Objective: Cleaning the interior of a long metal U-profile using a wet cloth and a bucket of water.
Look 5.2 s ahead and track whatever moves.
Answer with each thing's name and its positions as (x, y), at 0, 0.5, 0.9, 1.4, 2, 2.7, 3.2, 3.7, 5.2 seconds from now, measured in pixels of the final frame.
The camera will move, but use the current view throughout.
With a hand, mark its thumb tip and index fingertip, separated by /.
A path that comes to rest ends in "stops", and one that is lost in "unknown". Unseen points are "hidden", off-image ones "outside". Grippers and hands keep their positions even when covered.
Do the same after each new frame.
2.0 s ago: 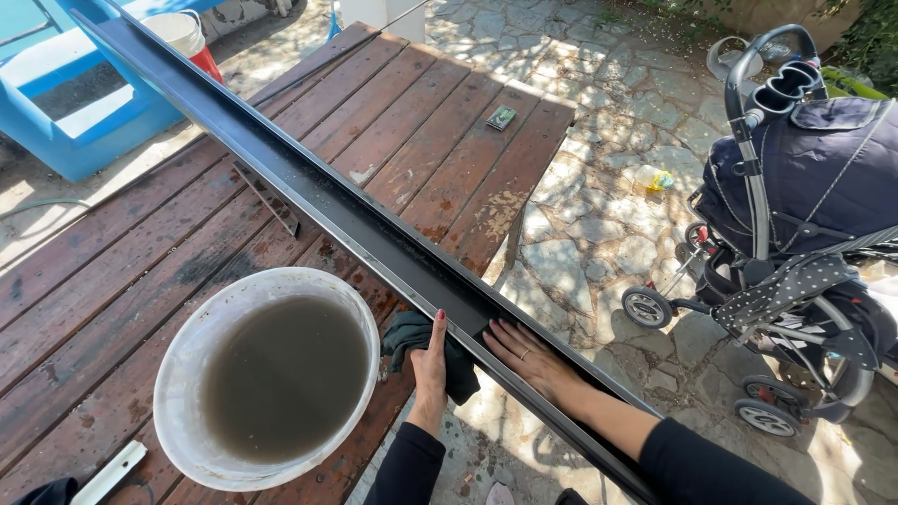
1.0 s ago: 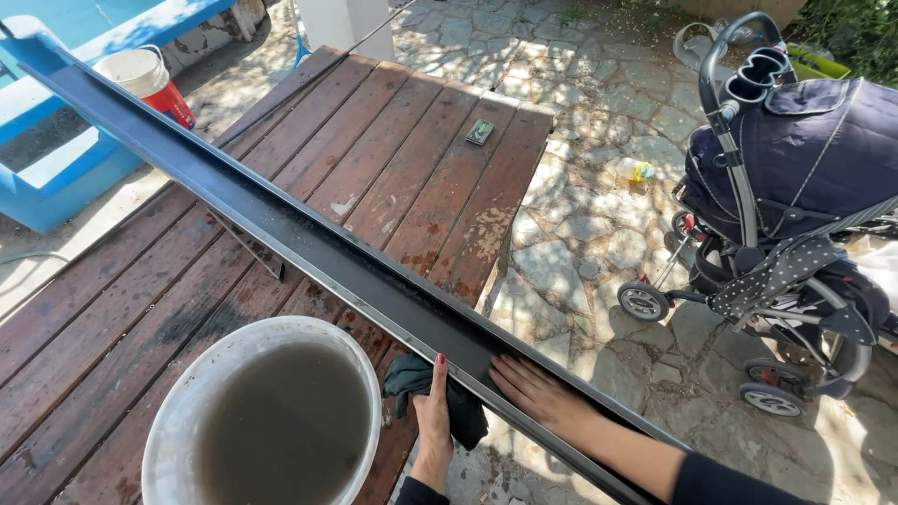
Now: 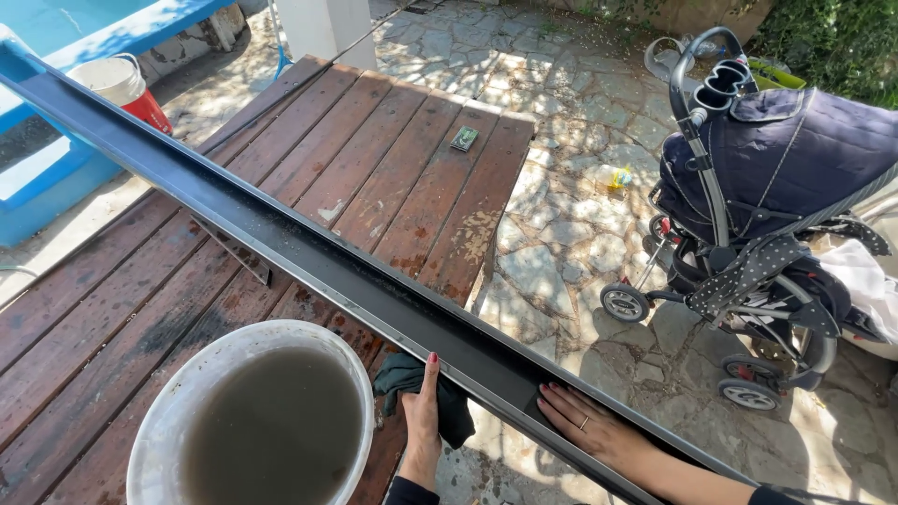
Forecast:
small black sandpaper sheet: (543, 400) (538, 400) (556, 401) (545, 394) (473, 349) (511, 378) (504, 376) (520, 384) (448, 340)
left hand: (436, 352)/(437, 361) (438, 357)/(433, 360) (438, 351)/(426, 353) (437, 349)/(419, 356) (439, 346)/(432, 350) stops
right hand: (568, 425)/(529, 397) (588, 421)/(532, 396) (602, 433)/(547, 399) (616, 411)/(541, 386) (535, 369)/(473, 342) (562, 410)/(507, 378) (530, 399)/(495, 372) (539, 398)/(521, 361) (488, 338)/(465, 329)

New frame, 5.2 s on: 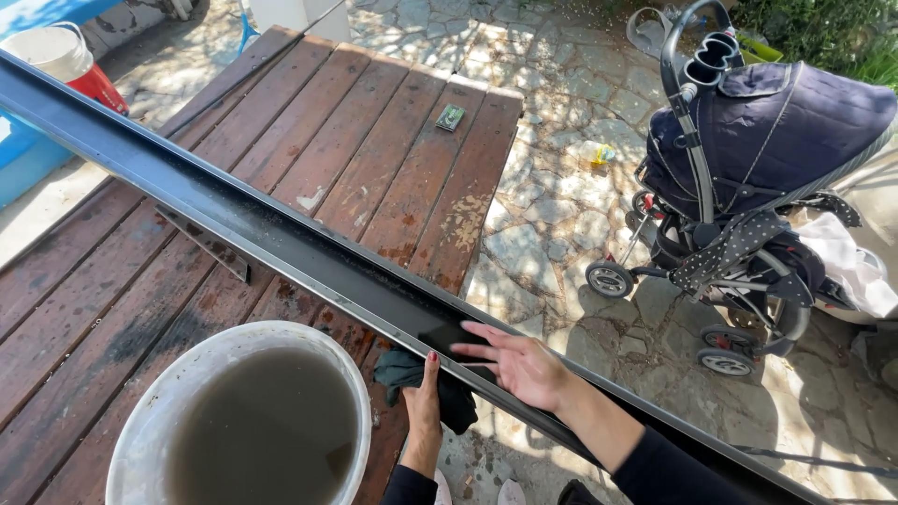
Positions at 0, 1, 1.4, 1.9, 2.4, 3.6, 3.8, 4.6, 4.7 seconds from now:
small black sandpaper sheet: (448, 338) (507, 364) (463, 344) (451, 335) (470, 347) (538, 375) (528, 376) (560, 398) (611, 426)
left hand: (432, 352)/(423, 344) (433, 351)/(429, 379) (436, 350)/(438, 355) (436, 352)/(435, 352) (437, 353)/(436, 358) (431, 355)/(431, 374) (431, 353)/(426, 385) (430, 351)/(426, 380) (429, 353)/(430, 373)
right hand: (490, 336)/(464, 325) (563, 359)/(528, 350) (515, 334)/(481, 331) (494, 317)/(460, 318) (547, 317)/(484, 330) (652, 353)/(550, 367) (644, 358)/(547, 368) (679, 373)/(580, 385) (727, 396)/(622, 406)

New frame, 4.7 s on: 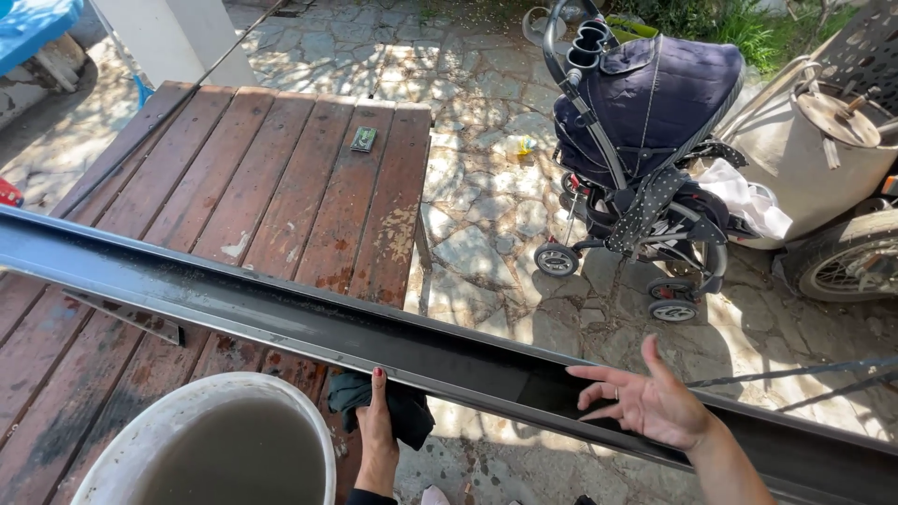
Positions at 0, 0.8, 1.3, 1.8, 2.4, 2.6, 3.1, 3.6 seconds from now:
dark green cloth: (382, 404) (380, 406) (381, 406) (373, 402) (378, 403) (388, 404) (397, 415) (416, 416)
small black sandpaper sheet: (553, 389) (591, 404) (564, 395) (500, 374) (446, 359) (362, 337) (349, 336) (463, 366)
left hand: (379, 367)/(386, 387) (379, 367)/(379, 375) (385, 363)/(378, 376) (381, 363)/(383, 371) (389, 364)/(393, 381) (368, 368)/(393, 377) (350, 389)/(393, 372) (391, 383)/(422, 375)
right hand: (640, 334)/(559, 368) (686, 350)/(600, 377) (652, 335)/(576, 364) (584, 330)/(524, 342) (505, 308)/(459, 331) (426, 293)/(387, 313) (406, 291)/(369, 320) (539, 319)/(478, 340)

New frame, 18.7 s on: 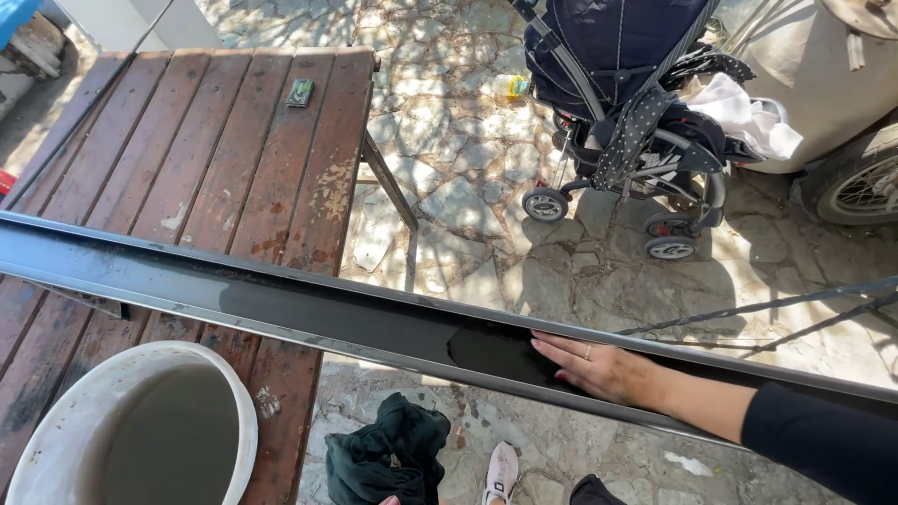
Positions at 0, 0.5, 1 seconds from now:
right hand: (562, 375)/(536, 352) (583, 376)/(543, 340) unknown

